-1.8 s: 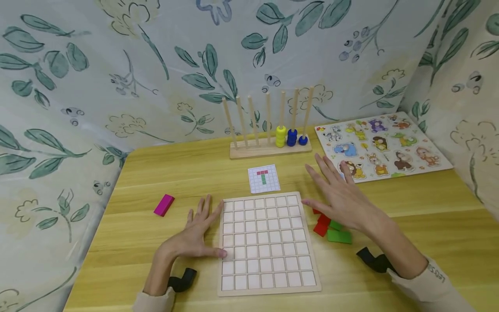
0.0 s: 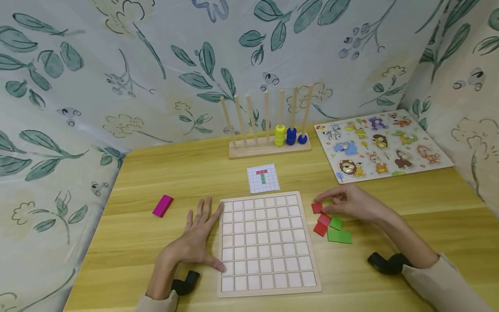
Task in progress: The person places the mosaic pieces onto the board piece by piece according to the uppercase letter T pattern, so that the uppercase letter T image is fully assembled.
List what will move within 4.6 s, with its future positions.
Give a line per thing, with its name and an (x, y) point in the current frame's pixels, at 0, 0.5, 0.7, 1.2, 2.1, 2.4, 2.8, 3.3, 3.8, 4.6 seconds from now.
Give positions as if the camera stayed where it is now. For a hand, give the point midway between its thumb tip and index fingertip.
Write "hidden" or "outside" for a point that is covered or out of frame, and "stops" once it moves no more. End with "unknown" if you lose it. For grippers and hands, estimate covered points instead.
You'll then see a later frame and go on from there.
red square tile: (317, 208) (319, 202) (318, 202) (320, 202) (308, 200) (280, 209) (272, 212) stops
right hand: (323, 206) (326, 202) (325, 204) (326, 205) (314, 202) (287, 211) (278, 214) stops

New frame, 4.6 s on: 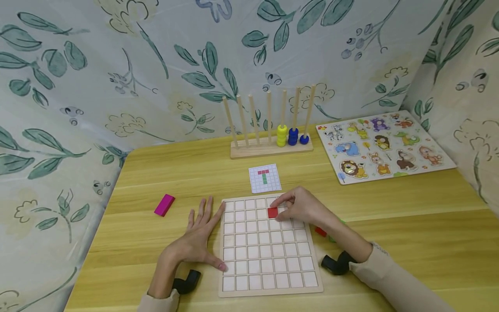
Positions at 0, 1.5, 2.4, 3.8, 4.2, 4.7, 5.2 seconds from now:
red square tile: hidden (325, 220) (322, 208) (312, 199) (289, 202) (263, 212) (261, 213)
right hand: (279, 214) (328, 216) (328, 207) (320, 200) (296, 205) (268, 215) (266, 216)

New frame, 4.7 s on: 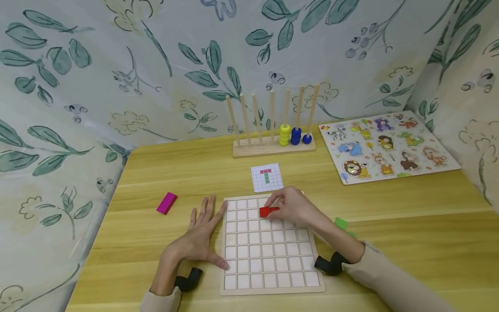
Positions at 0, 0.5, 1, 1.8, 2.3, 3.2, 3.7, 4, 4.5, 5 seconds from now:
red square tile: (324, 229) (324, 229) (324, 229) (324, 229) (324, 229) (324, 229) (324, 228) (321, 227) (316, 215) (268, 212)
right hand: (270, 215) (269, 216) (268, 216) (267, 215) (306, 207) (329, 229) (327, 231) (328, 231) (322, 217) (273, 214)

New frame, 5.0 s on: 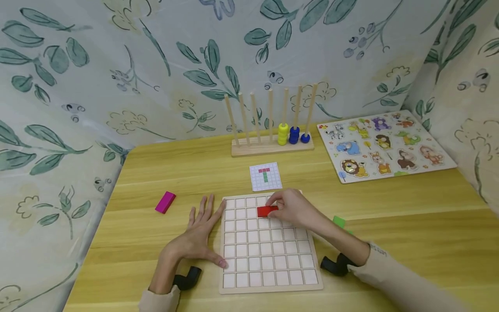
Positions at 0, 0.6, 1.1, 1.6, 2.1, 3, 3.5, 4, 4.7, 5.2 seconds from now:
red square tile: (267, 211) (252, 212) stops
green square tile: (339, 222) (339, 222) (339, 222) (339, 222) (339, 222) (339, 222) (338, 221) (338, 216) (336, 215) (324, 210)
right hand: (272, 213) (257, 214) (257, 214) (257, 215) (256, 214) (342, 215) (343, 220) (344, 217) (343, 217) (330, 211)

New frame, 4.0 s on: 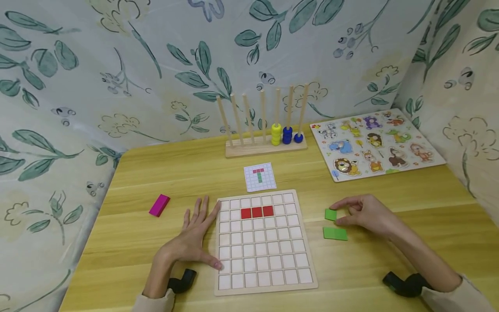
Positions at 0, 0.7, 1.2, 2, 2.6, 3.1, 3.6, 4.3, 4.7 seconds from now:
green square tile: (331, 214) (329, 213) (317, 209) (257, 223) stops
right hand: (337, 216) (336, 215) (323, 209) (262, 226) (263, 226) (263, 227) (261, 227) (327, 221) (342, 234)

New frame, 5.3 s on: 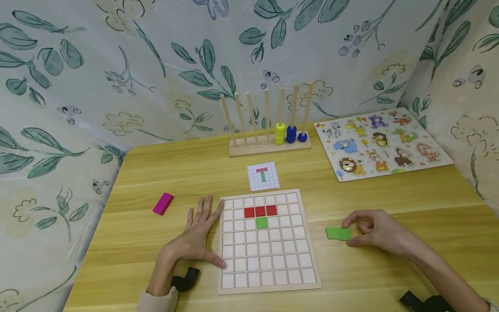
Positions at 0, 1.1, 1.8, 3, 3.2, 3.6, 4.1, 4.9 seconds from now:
green square tile: (345, 234) (282, 224) (262, 235) stops
right hand: (349, 236) (288, 227) (268, 240) (265, 239) (266, 239) (270, 237) (331, 220) (341, 234)

